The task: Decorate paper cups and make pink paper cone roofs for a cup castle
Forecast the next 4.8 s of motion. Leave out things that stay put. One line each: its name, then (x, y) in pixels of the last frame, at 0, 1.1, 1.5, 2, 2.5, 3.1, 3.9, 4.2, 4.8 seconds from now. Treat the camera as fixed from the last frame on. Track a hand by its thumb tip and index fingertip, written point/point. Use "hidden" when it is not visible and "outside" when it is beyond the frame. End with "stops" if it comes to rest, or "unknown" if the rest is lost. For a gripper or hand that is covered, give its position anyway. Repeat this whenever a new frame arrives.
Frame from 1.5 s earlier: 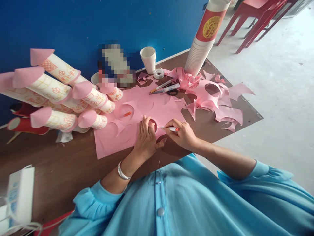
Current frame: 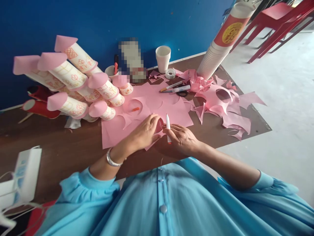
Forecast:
white marker pen: (168, 127) (140, 140) (143, 140) (146, 139) (157, 145) (167, 142) (169, 91) (163, 97) (170, 91)
thin white ring: (158, 125) (156, 126) (156, 126) (155, 126) (156, 124) (156, 124) (156, 124) (155, 124) (109, 130)
left hand: (161, 134)/(162, 120) (155, 128)/(159, 118) (155, 127)/(158, 118) (155, 127)/(157, 120) (156, 129)/(159, 119) (159, 131)/(159, 120) (157, 130)/(159, 119) (157, 131)/(162, 115) (115, 133)/(112, 121)
right hand: (168, 133)/(164, 135) (136, 151)/(141, 147) (139, 138)/(141, 139) (143, 148)/(146, 145) (158, 147)/(158, 149) (166, 143)/(165, 146) (171, 105)/(162, 98) (165, 107)/(158, 102) (169, 103)/(164, 96)

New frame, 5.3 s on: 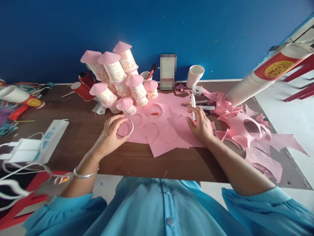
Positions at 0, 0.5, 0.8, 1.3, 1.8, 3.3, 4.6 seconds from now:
white marker pen: (193, 107) (193, 106) (194, 103) (184, 111) (176, 119) (178, 118) (195, 111)
red pen cap: (155, 114) (155, 114) (155, 114) (158, 115) (161, 116) (167, 114) (183, 106)
thin white ring: (124, 128) (112, 125) (106, 123) stops
left hand: (127, 132)/(128, 121) (125, 127)/(124, 117) (155, 125)/(157, 115) (157, 113)/(157, 113) (158, 115)/(159, 113) (167, 118)/(167, 112) (157, 119)/(154, 119)
right hand: (187, 118)/(187, 110) (188, 118)/(186, 109) (188, 117)/(187, 106) (187, 119)/(182, 112) (184, 121)/(178, 118) (187, 119)/(179, 117) (207, 109)/(204, 107)

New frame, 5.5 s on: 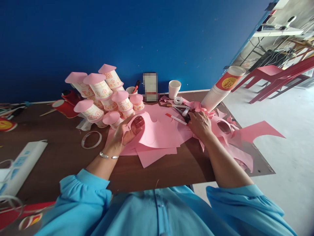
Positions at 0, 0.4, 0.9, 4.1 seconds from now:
pink paper sheet with traced circle: (154, 131) (154, 134) (153, 139) (141, 129)
black-handled scissors: (186, 115) (186, 117) (186, 119) (158, 147)
left hand: (134, 115)/(140, 117) (141, 130)/(141, 123) (143, 145)/(137, 141) (143, 134)/(141, 127)
right hand: (192, 119)/(189, 116) (193, 120)/(190, 115) (190, 122)/(186, 116) (159, 150)/(153, 150)

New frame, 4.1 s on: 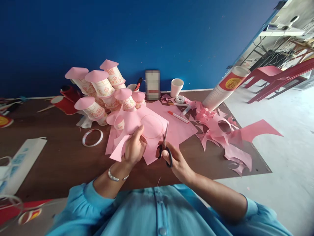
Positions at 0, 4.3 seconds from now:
black-handled scissors: (164, 147) (163, 139)
right hand: (163, 150)/(156, 149) (158, 142)/(157, 145)

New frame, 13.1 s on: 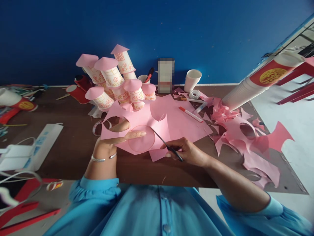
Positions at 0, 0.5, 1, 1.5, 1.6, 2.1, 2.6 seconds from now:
pink paper sheet with traced circle: (137, 128) (143, 121) (151, 112) (151, 112) (151, 114) (151, 116) (156, 120)
black-handled scissors: (167, 146) (169, 144) (175, 133) (171, 137) (171, 137) (170, 138) (173, 136)
right hand: (164, 157)/(160, 151) (165, 153)/(164, 153) (173, 138)/(166, 138) (165, 143)/(163, 141) (165, 143)/(163, 141) (163, 145)/(162, 142) (167, 142)/(164, 139)

